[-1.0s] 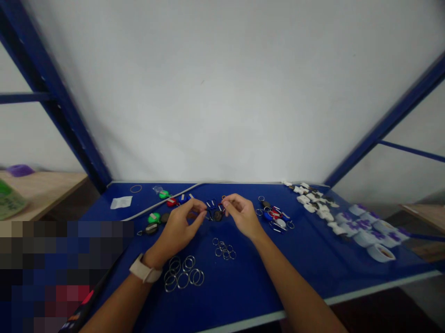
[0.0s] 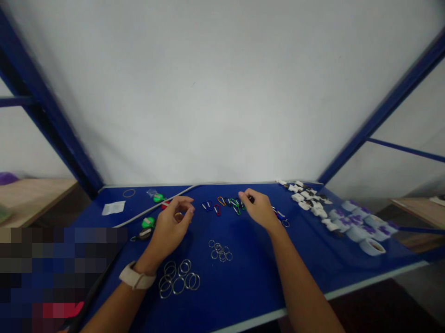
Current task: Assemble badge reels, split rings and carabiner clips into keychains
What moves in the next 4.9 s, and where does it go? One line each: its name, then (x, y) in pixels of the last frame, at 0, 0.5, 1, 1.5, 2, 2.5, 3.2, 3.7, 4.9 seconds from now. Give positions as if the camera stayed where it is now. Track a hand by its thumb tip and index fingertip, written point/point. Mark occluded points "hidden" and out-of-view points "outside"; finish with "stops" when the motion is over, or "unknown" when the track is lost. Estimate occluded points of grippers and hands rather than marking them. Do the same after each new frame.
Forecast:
black badge reel keychain: (250, 199) (264, 206) stops
red badge reel: (165, 205) (165, 205) (165, 205) (166, 208) (168, 213) (178, 202) (200, 223) (206, 227) (198, 223)
small split ring: hidden hidden hidden hidden (212, 245) (207, 229) (205, 221) (206, 219) hidden
red carabiner clip: (217, 211) (217, 211) (217, 211) (217, 211) (217, 211) hidden hidden hidden (213, 224)
left hand: (193, 208)/(192, 202) (167, 203)/(165, 195) (152, 200)/(154, 196) (165, 212)/(167, 205) (169, 214)/(170, 206) (183, 208)/(179, 199) (205, 228)/(210, 223) (209, 232)/(213, 232) (200, 214)/(204, 217)
right hand: (240, 192)/(243, 203) (264, 199)/(266, 203) (213, 216)/(212, 215) (216, 220)/(214, 224) (210, 245)/(211, 244) (209, 227)/(209, 228) (204, 221)/(205, 223) (209, 216)/(209, 220) (215, 225)/(217, 224)

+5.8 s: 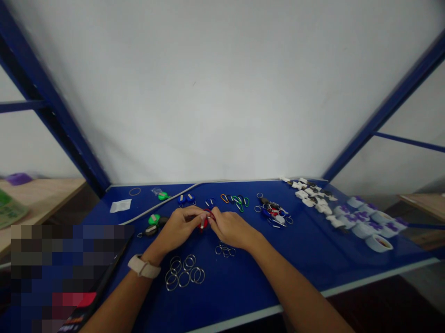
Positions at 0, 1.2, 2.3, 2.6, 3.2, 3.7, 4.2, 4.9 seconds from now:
red badge reel: (204, 223) (203, 216) (199, 207) (190, 199) (193, 201) (195, 210) (199, 214) (198, 210)
red carabiner clip: (211, 216) (208, 212) (203, 206) (194, 197) (198, 206) (200, 202) (200, 204) (201, 207)
large split ring: (191, 262) (191, 262) (191, 262) (191, 262) (191, 255) (206, 214) (206, 214) (206, 218)
left hand: (207, 215)/(210, 220) (202, 209)/(203, 212) (200, 202)/(205, 199) (189, 197)/(192, 189) (199, 207)/(192, 199) (203, 213)/(201, 209) (206, 212)/(206, 219) (205, 217)/(207, 218)
right hand: (209, 220)/(212, 219) (208, 216)/(210, 220) (214, 210)/(214, 220) (204, 242)/(202, 241) (193, 255)/(195, 253) (207, 212)/(209, 215) (208, 212)/(210, 215) (206, 220)/(207, 224)

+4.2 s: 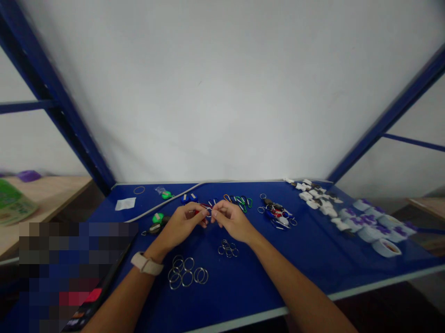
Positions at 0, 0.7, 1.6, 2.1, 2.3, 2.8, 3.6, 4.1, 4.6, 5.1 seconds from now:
left hand: (209, 211)/(209, 218) (208, 217)/(210, 218) (207, 213)/(210, 216) (205, 210)/(207, 201) (206, 212)/(209, 203) (206, 213)/(210, 204) stops
right hand: (212, 211)/(213, 215) (210, 220)/(210, 224) stops

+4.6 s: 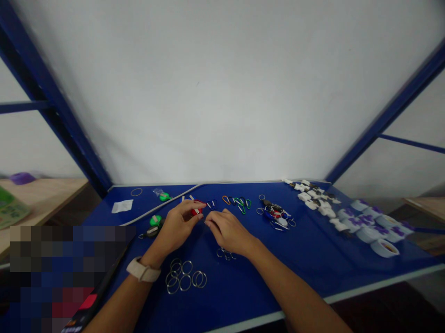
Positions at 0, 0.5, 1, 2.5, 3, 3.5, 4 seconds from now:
right hand: (208, 223)/(207, 228) (209, 222)/(207, 227) (209, 222)/(207, 227) (209, 222)/(208, 227) (207, 223)/(207, 229) (209, 221)/(210, 226) (211, 219)/(209, 214)

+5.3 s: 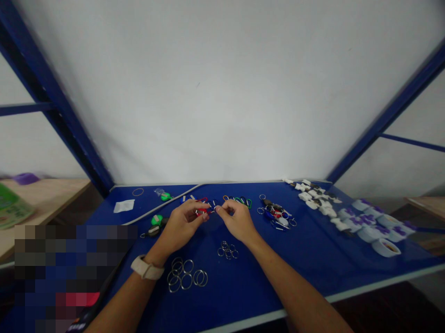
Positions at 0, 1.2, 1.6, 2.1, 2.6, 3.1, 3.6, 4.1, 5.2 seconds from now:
red badge reel: (201, 211) hidden hidden (280, 214) stops
blue badge reel: (184, 199) (184, 199) (184, 199) (184, 199) (185, 201) (197, 211) (198, 214) (200, 216) (205, 225)
left hand: (208, 215)/(210, 207) (206, 213)/(206, 207) (189, 208)/(194, 201) (190, 214)/(192, 204) (194, 213)/(193, 203) (197, 217)/(201, 203) (199, 224)/(204, 211) (201, 225)/(205, 208) (208, 232)/(215, 218)
right hand: (218, 206)/(223, 217) (265, 182)/(264, 192) (269, 195)/(272, 201) (254, 202)/(246, 195) (237, 208)/(228, 208) (224, 220)/(211, 209) (222, 216)/(212, 213) (224, 227)/(219, 227) (211, 228)/(213, 229)

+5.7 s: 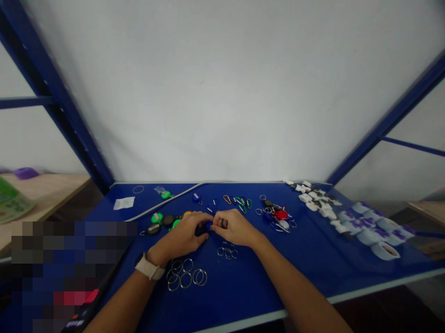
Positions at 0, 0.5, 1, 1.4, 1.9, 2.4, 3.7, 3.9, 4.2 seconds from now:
blue badge reel: (208, 225) (211, 226) (210, 225) (203, 217) (202, 218) (203, 225) stops
small split ring: (213, 223) (215, 218) (211, 214) (203, 210) (204, 211) (208, 216) stops
blue carabiner clip: (210, 210) (210, 210) (210, 210) (212, 218) (215, 218) (216, 215) stops
left hand: (205, 234)/(216, 224) (211, 233)/(216, 224) (210, 216)/(211, 223) (203, 210)/(204, 212) (204, 210)/(205, 211) (207, 216)/(209, 218) (207, 214)/(209, 213) stops
right hand: (214, 227)/(215, 229) (215, 221)/(216, 223) (215, 210)/(211, 213) (213, 219)/(212, 214) (214, 221)/(216, 217) (216, 211)/(217, 213) (214, 217)/(215, 219) stops

